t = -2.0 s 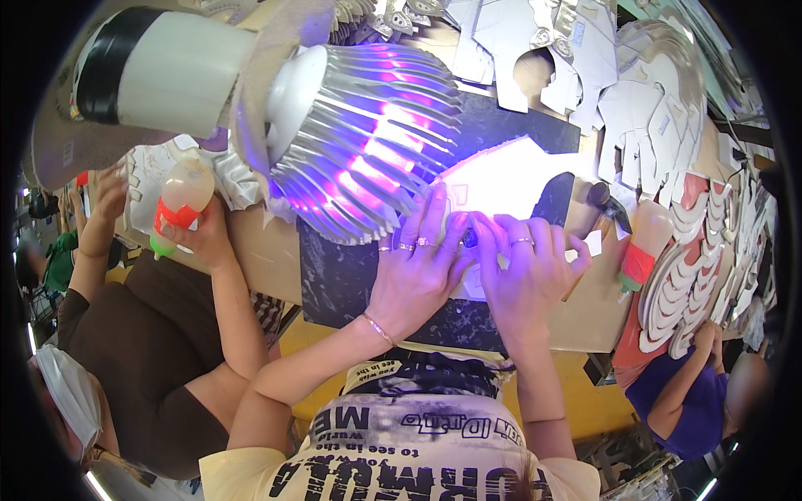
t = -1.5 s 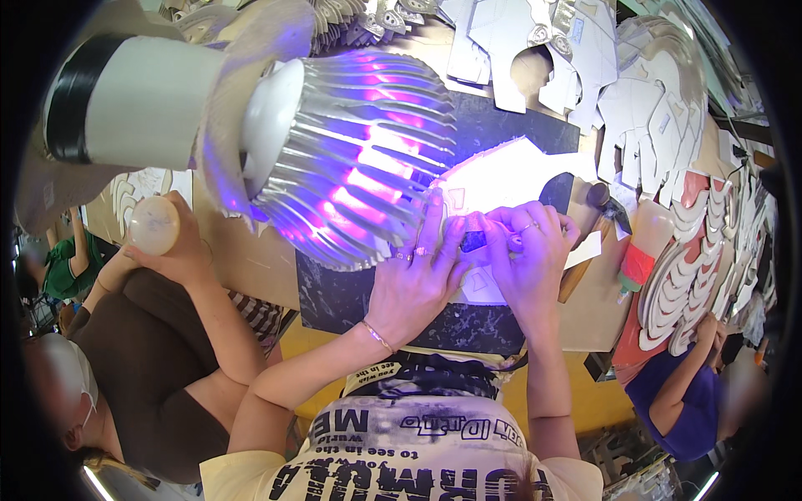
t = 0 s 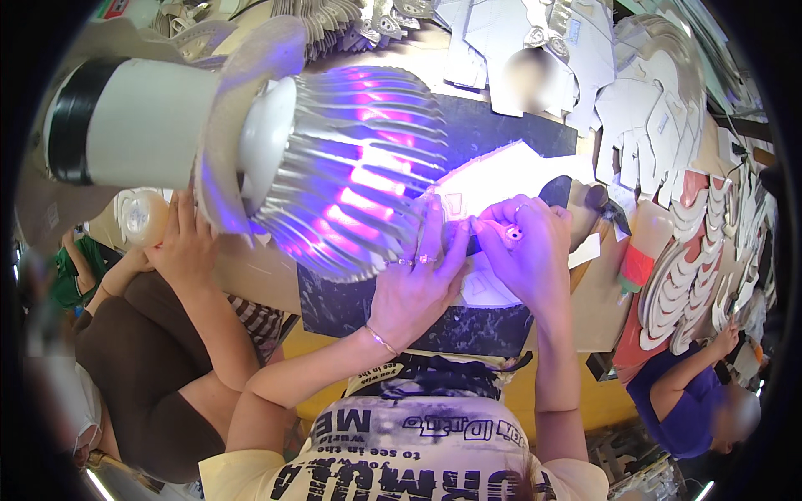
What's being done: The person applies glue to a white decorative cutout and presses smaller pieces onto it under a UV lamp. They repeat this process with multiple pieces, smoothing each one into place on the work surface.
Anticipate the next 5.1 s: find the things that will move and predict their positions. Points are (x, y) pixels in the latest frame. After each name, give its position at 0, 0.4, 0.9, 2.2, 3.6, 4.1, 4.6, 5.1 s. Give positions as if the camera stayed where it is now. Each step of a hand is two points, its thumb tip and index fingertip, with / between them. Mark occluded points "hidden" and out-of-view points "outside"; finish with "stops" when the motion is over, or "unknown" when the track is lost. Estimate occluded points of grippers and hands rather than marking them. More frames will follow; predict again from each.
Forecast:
white shoe upper cutout: (489, 198) (466, 208) (494, 226) (474, 229) (467, 277) (478, 272) (479, 258) (481, 251)
silver eyelet trim piece: (494, 230) (457, 239) (482, 213) (475, 224) hidden hidden hidden hidden
left hand: (461, 266)/(466, 221) (435, 262)/(419, 211) (458, 204)/(456, 167) (457, 208)/(455, 173) (449, 266)/(450, 224) (452, 259)/(439, 228) (448, 254)/(435, 197) (457, 251)/(449, 196)
right hand: (479, 225)/(488, 221) (481, 221)/(492, 208) (494, 183)/(489, 164) (488, 224)/(489, 211) (467, 226)/(458, 205) (473, 206)/(457, 187) (475, 189)/(480, 163) (480, 183)/(478, 152)

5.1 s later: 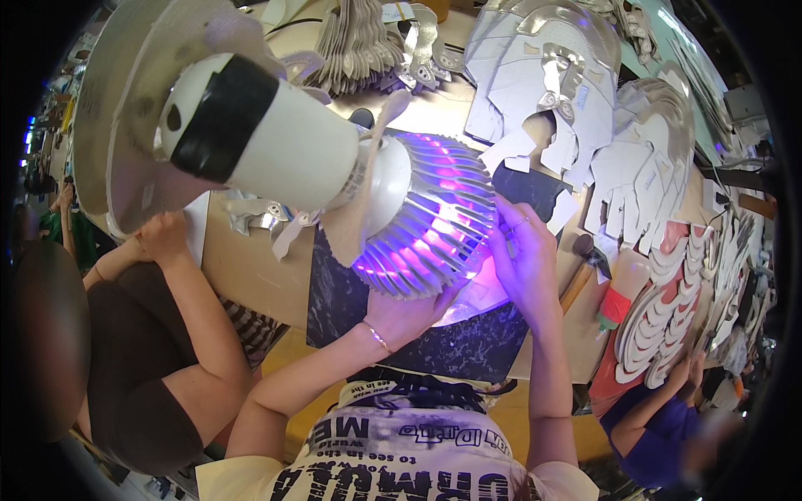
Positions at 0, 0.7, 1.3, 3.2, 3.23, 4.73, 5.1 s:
white shoe upper cutout: (479, 286) (479, 275) (475, 264) (470, 248) (471, 247) (469, 248) (477, 250)
wooden-handled hammer: (580, 273) (580, 273) (580, 273) (580, 273) (580, 273) (500, 243) (525, 244)
silver eyelet trim piece: hidden (484, 248) (484, 234) (475, 234) (477, 233) (472, 233) (482, 234)
left hand: (456, 284)/(454, 234) (454, 285)/(456, 238) (478, 274)/(478, 220) (471, 245)/(471, 198) (470, 246)/(471, 199) (462, 258)/(462, 219) (475, 259)/(475, 214)
right hand: (485, 225)/(486, 198) (491, 222)/(496, 205) (489, 226)/(487, 211) (559, 287)/(588, 280) (548, 286)/(581, 278) (503, 264)/(512, 234) (521, 265)/(532, 234)

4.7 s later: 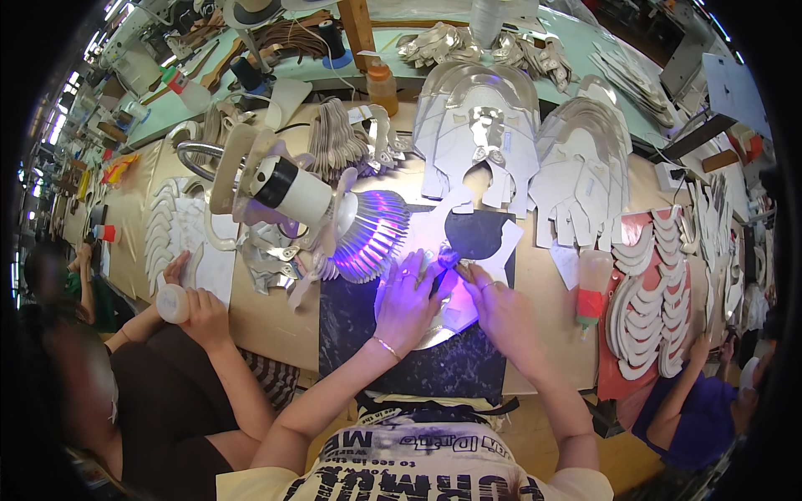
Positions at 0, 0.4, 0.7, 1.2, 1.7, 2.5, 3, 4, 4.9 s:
white shoe upper cutout: (445, 286) (450, 285) (444, 285) (444, 283) (438, 282) (437, 283) (443, 306) (436, 290) (450, 328)
wooden-handled hammer: (469, 276) (486, 269) (498, 268) (503, 276) (469, 299) (444, 307) (469, 300) (542, 302) (542, 302)
silver eyelet trim piece: (445, 273) (452, 271) (451, 270) (453, 270) (429, 286) (429, 287) (434, 313) (436, 292) hidden
left hand: (441, 295)/(433, 263) (450, 292)/(442, 257) (454, 299)/(450, 267) (448, 296)/(459, 268) (400, 328)/(370, 290) (405, 332)/(373, 293) (388, 324)/(392, 278) (421, 302)/(419, 274) (423, 339)/(426, 311)
right hand: (473, 290)/(476, 266) (485, 286)/(490, 260) (496, 281)/(500, 265) (502, 288)/(508, 268) (476, 311)/(482, 287) (450, 319)/(453, 292) (478, 312)/(476, 292) (452, 298)/(455, 278) (440, 295)/(429, 277)

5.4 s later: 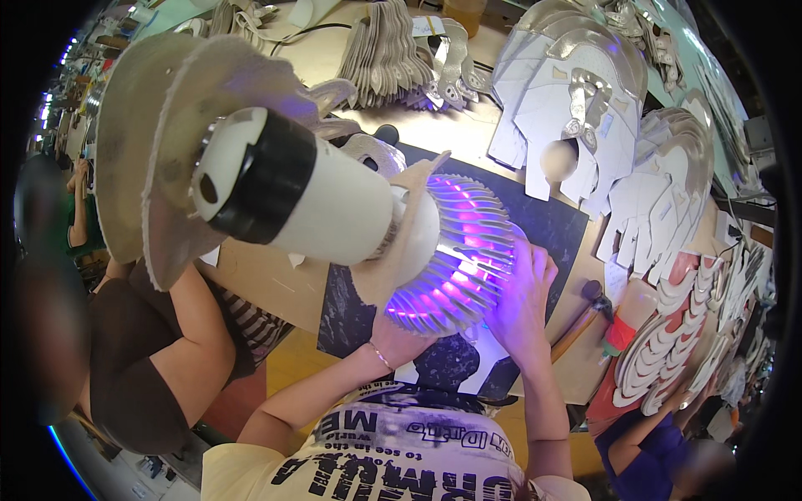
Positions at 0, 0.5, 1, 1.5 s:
left hand: (438, 313)/(447, 281) (444, 310)/(454, 284) (446, 308)/(455, 284) (439, 314)/(457, 296)
right hand: (477, 273)/(478, 259) (468, 270)/(474, 259) (466, 279)/(474, 264) (458, 267)/(471, 257)

